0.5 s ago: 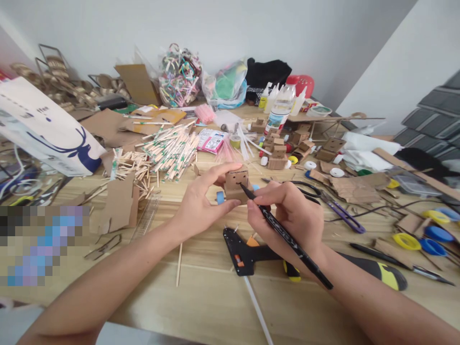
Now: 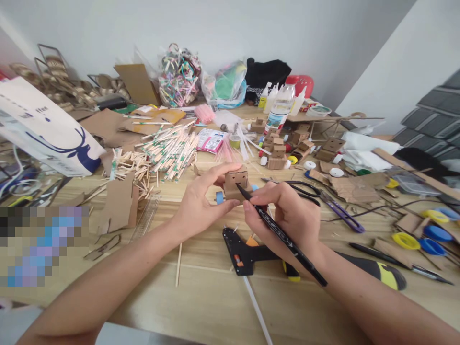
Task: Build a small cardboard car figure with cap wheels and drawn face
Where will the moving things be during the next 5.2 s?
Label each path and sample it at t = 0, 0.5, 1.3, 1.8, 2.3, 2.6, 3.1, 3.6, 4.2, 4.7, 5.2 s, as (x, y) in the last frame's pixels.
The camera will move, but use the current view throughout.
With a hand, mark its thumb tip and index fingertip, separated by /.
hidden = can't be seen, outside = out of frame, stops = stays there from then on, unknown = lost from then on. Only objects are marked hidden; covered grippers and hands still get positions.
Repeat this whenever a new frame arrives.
black marker pen: (282, 235) (285, 236) (282, 236) (284, 237) (287, 237) (286, 237) (285, 236) (286, 237) (304, 233) (290, 187) (266, 191)
left hand: (237, 199)/(245, 167) (238, 199)/(244, 167) (237, 199)/(245, 167) (237, 199)/(244, 167) (238, 200)/(244, 167) (237, 199)/(243, 167) (238, 199)/(245, 167) (237, 198)/(244, 167) (234, 197)/(240, 169) (227, 197)/(232, 174) (223, 199)/(231, 178)
right hand: (249, 200)/(256, 212) (251, 199)/(259, 213) (249, 200)/(257, 212) (251, 200)/(260, 215) (252, 200)/(258, 213) (252, 200)/(259, 214) (250, 199)/(258, 213) (250, 200)/(259, 214) (259, 194)/(271, 205) (259, 168)/(259, 181) (248, 181)/(238, 182)

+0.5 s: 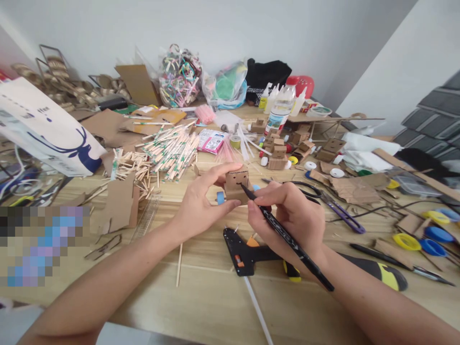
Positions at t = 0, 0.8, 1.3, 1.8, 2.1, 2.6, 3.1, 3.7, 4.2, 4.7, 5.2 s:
cardboard car figure with blue cap wheels: (236, 188) (236, 189) (236, 188) (237, 189) (236, 189) (236, 189) (237, 188) (236, 188) (229, 187) stops
black marker pen: (287, 237) (283, 236) (285, 237) (289, 238) (287, 238) (286, 237) (287, 238) (305, 234) (291, 187) (267, 192) (255, 195)
left hand: (239, 199)/(245, 167) (238, 199)/(246, 168) (238, 199)/(245, 168) (239, 200)/(245, 167) (238, 200)/(244, 167) (239, 199)/(246, 168) (238, 199)/(245, 168) (235, 197)/(241, 169) (227, 198)/(233, 174) (224, 199)/(232, 178) (224, 202)/(226, 170)
right hand: (252, 199)/(260, 213) (250, 200)/(258, 213) (252, 201)/(261, 215) (253, 200)/(260, 214) (253, 201)/(261, 214) (251, 200)/(259, 214) (251, 200)/(261, 214) (260, 194)/(272, 206) (260, 169)/(260, 181) (249, 182)/(239, 183) (243, 193)/(226, 186)

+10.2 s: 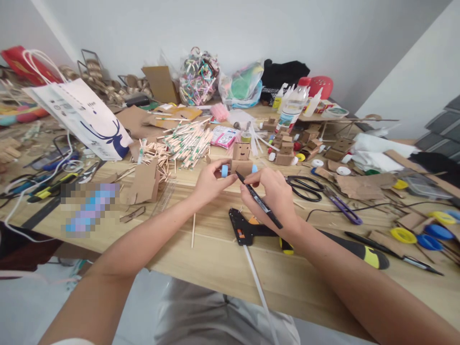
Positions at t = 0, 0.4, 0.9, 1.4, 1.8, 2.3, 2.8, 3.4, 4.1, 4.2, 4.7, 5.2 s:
black marker pen: (259, 199) (261, 202) (262, 200) (262, 200) (261, 201) (263, 199) (262, 199) (278, 194) (272, 191) stops
right hand: (245, 184)/(245, 189) (245, 184)/(246, 192) (248, 182)/(248, 191) (249, 182)/(249, 190) (248, 183)/(248, 191) (248, 180)/(250, 190) (249, 182)/(249, 190) (259, 176)/(262, 184) (253, 175)/(255, 181) (252, 175)/(254, 181) (258, 177)/(259, 184) (257, 178)/(258, 184)

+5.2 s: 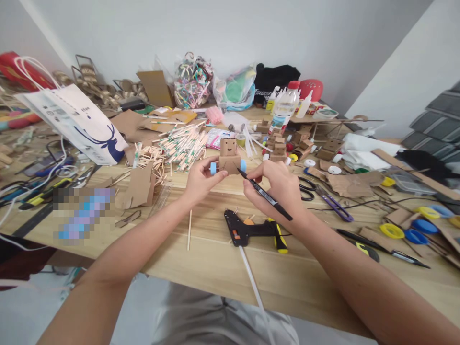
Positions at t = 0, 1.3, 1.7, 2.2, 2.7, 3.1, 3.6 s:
cardboard car figure with blue cap wheels: (229, 159) (228, 158) (229, 160) (231, 162) (235, 178) stops
black marker pen: (264, 195) (264, 194) (272, 191) (264, 193) (289, 168) (273, 170) (256, 179)
left hand: (229, 172)/(226, 161) (228, 171)/(224, 160) (229, 172)/(225, 162) (231, 175)/(227, 162) (231, 188)/(232, 177) (224, 187)/(224, 171) (217, 175)/(218, 166)
right hand: (250, 179)/(250, 185) (249, 179)/(250, 185) (251, 176)/(254, 181) (245, 177)/(247, 183) (268, 149)/(266, 161) (254, 171)/(259, 167) (243, 184)/(247, 174)

